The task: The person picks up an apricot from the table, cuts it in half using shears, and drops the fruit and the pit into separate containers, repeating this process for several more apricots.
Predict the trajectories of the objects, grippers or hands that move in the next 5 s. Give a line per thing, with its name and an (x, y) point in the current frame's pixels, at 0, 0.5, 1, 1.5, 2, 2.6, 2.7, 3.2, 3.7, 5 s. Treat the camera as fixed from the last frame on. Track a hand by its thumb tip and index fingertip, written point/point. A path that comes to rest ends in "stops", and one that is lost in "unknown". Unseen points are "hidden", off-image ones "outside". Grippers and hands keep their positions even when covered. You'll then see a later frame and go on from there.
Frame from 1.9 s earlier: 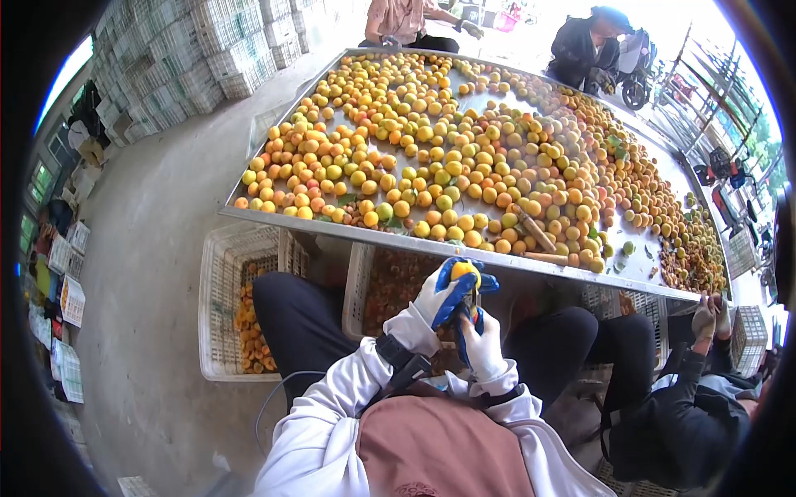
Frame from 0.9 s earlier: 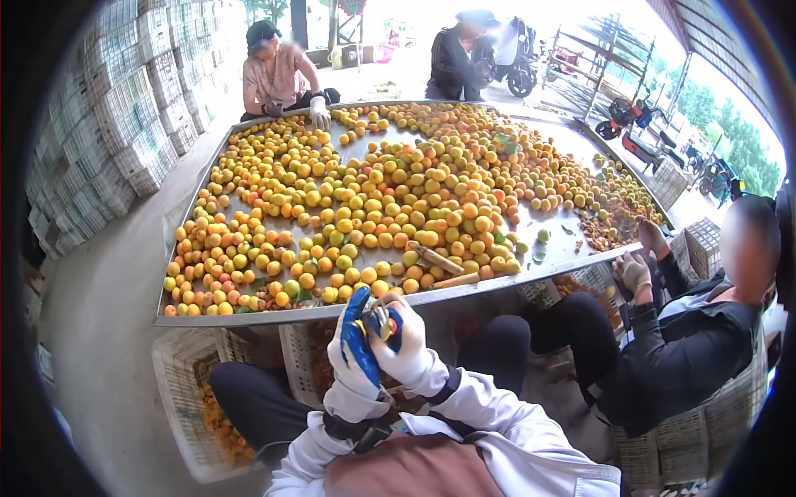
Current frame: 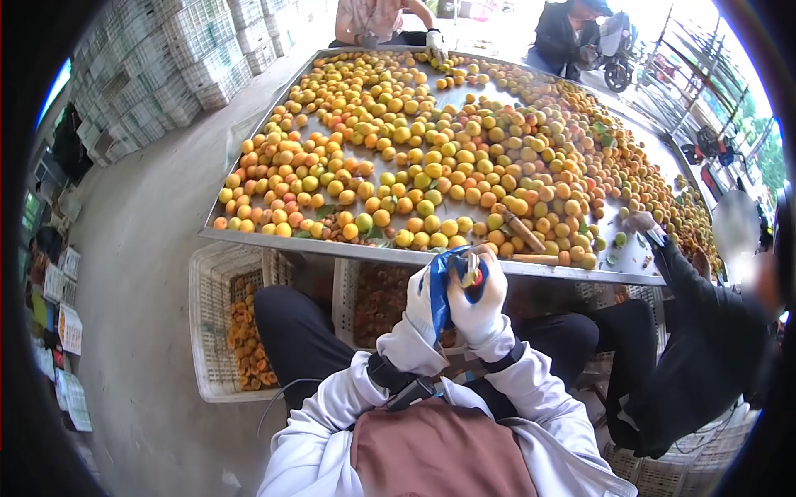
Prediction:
red-handled cutting shears: (474, 275) (477, 306) (482, 324) (506, 265) (463, 285) (457, 269) (454, 268) (515, 261) (538, 283) (460, 221)
yellow apricot: (452, 291) (463, 298) (460, 313) (446, 315) (434, 317) (218, 308) (226, 307) (414, 300) (452, 306) (403, 314)
left hand: (453, 273)/(461, 261) (471, 306)/(468, 290) (472, 328)/(472, 303) (448, 308)/(461, 305) (426, 296)/(448, 310) (203, 300)/(215, 286) (208, 302)/(219, 287) (393, 271)/(426, 278) (445, 281)/(460, 294) (396, 296)/(415, 291)
right hand: (449, 269)/(461, 265) (456, 295)/(471, 288) (463, 323)/(474, 302) (479, 270)/(478, 276) (443, 292)/(448, 289) (440, 274)/(437, 285) (438, 273)/(435, 283) (504, 248)/(492, 269) (530, 264)/(510, 277) (509, 225)/(522, 213)

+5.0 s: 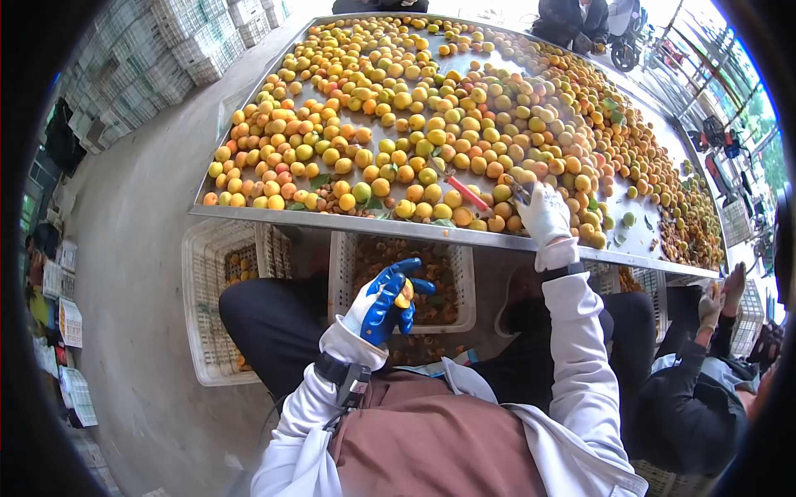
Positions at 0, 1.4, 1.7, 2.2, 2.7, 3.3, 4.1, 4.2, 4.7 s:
wooden-handled pitting tool: (524, 195) (423, 303) (422, 302) (427, 309) (432, 316) (432, 318) (440, 301) (439, 303) (546, 231)
yellow apricot: (404, 293) (406, 283) (408, 283) (411, 285) (420, 285) (430, 288) hidden hidden hidden
left hand: (397, 275)/(417, 267) (387, 256)/(417, 272) (390, 257)/(420, 270) (396, 253)/(424, 271) (409, 250)/(432, 279) (431, 260)/(444, 282) (206, 240)/(218, 237) (178, 255)/(181, 248) (342, 223)/(337, 202)
right hand: (517, 198)/(531, 186) (423, 323)/(429, 302) (420, 322)/(428, 306) (426, 317)/(426, 317) (421, 323)/(416, 328) (432, 329)/(423, 303) (436, 311)/(445, 305) (437, 314)/(447, 305) (548, 246)/(561, 226)

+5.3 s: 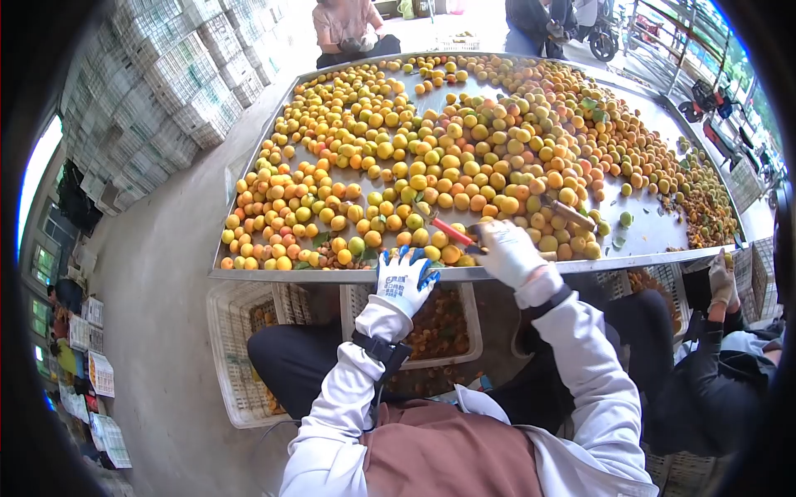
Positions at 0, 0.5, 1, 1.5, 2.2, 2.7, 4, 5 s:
red-handled cutting shears: (451, 232) (465, 196) (560, 230) (578, 242) (492, 281) (483, 301) (477, 314) (488, 280)
yellow-orange apricot: hidden hidden hidden (489, 145) (464, 237) (459, 263) (458, 287) (445, 264)
left hand: (433, 277)/(426, 261) (429, 274)/(425, 262) (502, 180)/(493, 161) (506, 177)/(497, 154) (448, 243)/(452, 215) (446, 269)/(460, 243) (473, 296)/(467, 274) (434, 253)/(448, 250)
right hand: (475, 251)/(482, 235) (499, 219)/(497, 213) (563, 234)/(555, 237) (585, 246)/(584, 234) (498, 294)/(489, 287) (477, 313)/(473, 301) (466, 323)/(464, 313) (461, 292)/(471, 278)

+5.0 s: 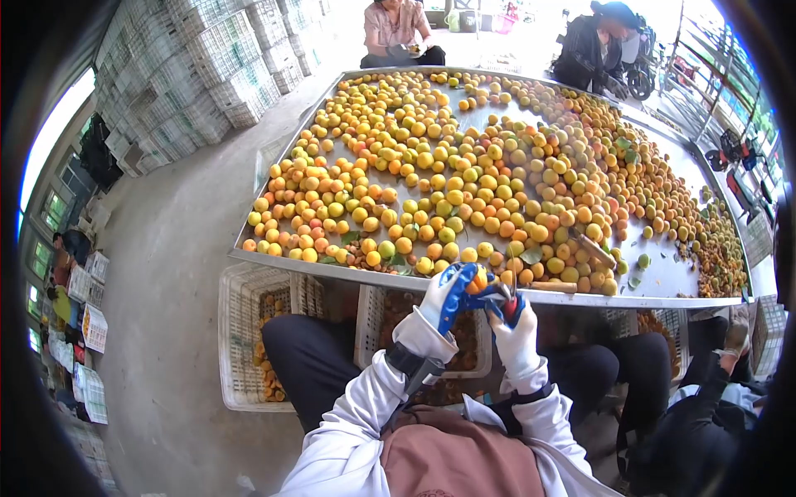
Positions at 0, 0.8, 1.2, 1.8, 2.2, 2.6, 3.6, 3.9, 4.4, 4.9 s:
red-handled cutting shears: (511, 302) (533, 289) (405, 247) (524, 284) (520, 311) (521, 313) (564, 306) (549, 314) (577, 309) (564, 308)
yellow-orange apricot: (476, 281) (451, 317) (455, 320) (460, 324) (480, 330) (484, 329) (496, 323) (503, 328) (510, 331) (500, 332)
left hand: (468, 269)/(480, 268) (448, 310)/(467, 306) (417, 293)/(436, 285) (466, 317)/(475, 310) (476, 305)/(486, 308) (485, 306)/(488, 308) (489, 303)/(507, 306) (505, 313)/(509, 316) (511, 318)/(512, 318) (496, 308)/(504, 318)
right hand: (488, 310)/(499, 297) (529, 284)/(516, 289) (400, 260)/(397, 263) (515, 277)/(501, 278) (509, 302)/(507, 295) (516, 303)/(508, 297) (560, 293)/(541, 291) (536, 305)/(528, 297) (572, 294)/(558, 296) (556, 295)/(541, 298)

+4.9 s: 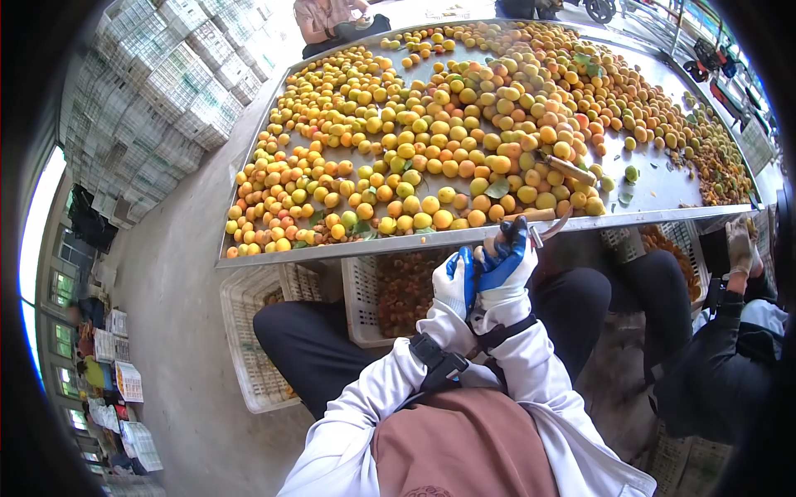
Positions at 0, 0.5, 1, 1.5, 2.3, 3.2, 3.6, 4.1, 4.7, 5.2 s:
red-handled cutting shears: (535, 236) (517, 236) (435, 267) (430, 268) (487, 241) (504, 239) (466, 254) (473, 252) (470, 255) (471, 261)
yellow-orange apricot: (470, 276) (459, 279) (422, 254) (416, 250) hidden hidden hidden hidden hidden hidden
orange apricot: hidden hidden hidden hidden hidden (479, 188) (444, 213) (460, 223) (460, 230) (458, 234)
left hand: (462, 251)/(476, 260) (454, 254)/(466, 258) (410, 246)/(425, 234) (402, 244)/(414, 229) (303, 218)/(289, 200) (475, 195)/(480, 173) (440, 220)/(446, 196) (458, 225)/(465, 214) (459, 220)/(467, 226) (451, 230)/(466, 221)
right hand: (522, 223)/(505, 229) (505, 223)/(491, 237) (418, 274)/(429, 250) (414, 275)/(423, 265) (468, 246)/(476, 241) (499, 247)/(498, 238) (460, 267)/(457, 254) (462, 261)/(460, 254) (461, 266)/(451, 267) (462, 270)/(453, 261)

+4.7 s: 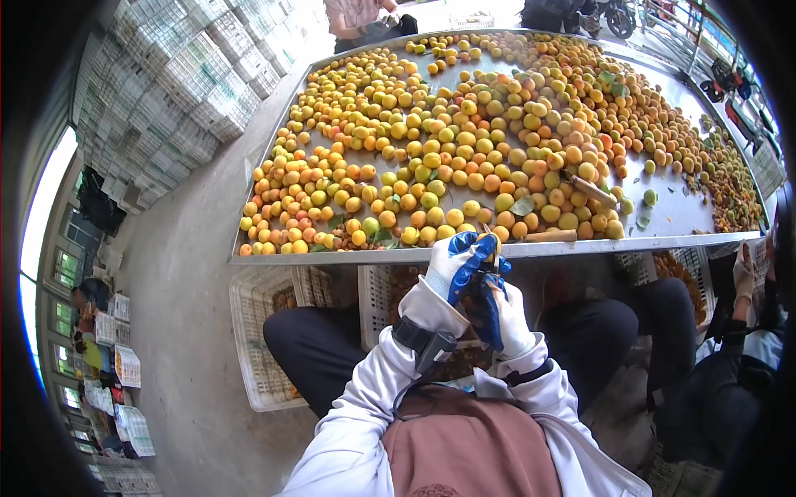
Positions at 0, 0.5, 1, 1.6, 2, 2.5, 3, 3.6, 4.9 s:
red-handled cutting shears: (495, 273) (494, 278) (503, 273) (509, 275) (513, 275) (532, 273) (508, 264) (459, 287) (539, 264)
orange apricot: (489, 248) (485, 252) (494, 249) (497, 247) (504, 250) (492, 248) (489, 286) (441, 280) (477, 304)
left hand: (489, 239)/(495, 244) (480, 249)/(494, 239) (493, 245)/(499, 238) (502, 243)/(506, 238) (516, 248)/(512, 249) (493, 243)/(497, 243) (499, 294)/(498, 274) (423, 258)/(456, 252) (471, 289)/(478, 295)
right hand: (486, 284)/(475, 285) (485, 286)/(477, 277) (492, 284)/(483, 279) (497, 283)/(492, 280) (500, 282)/(494, 278) (516, 276)/(506, 279) (498, 276)/(485, 276) (454, 299)/(461, 277) (532, 252)/(513, 264)

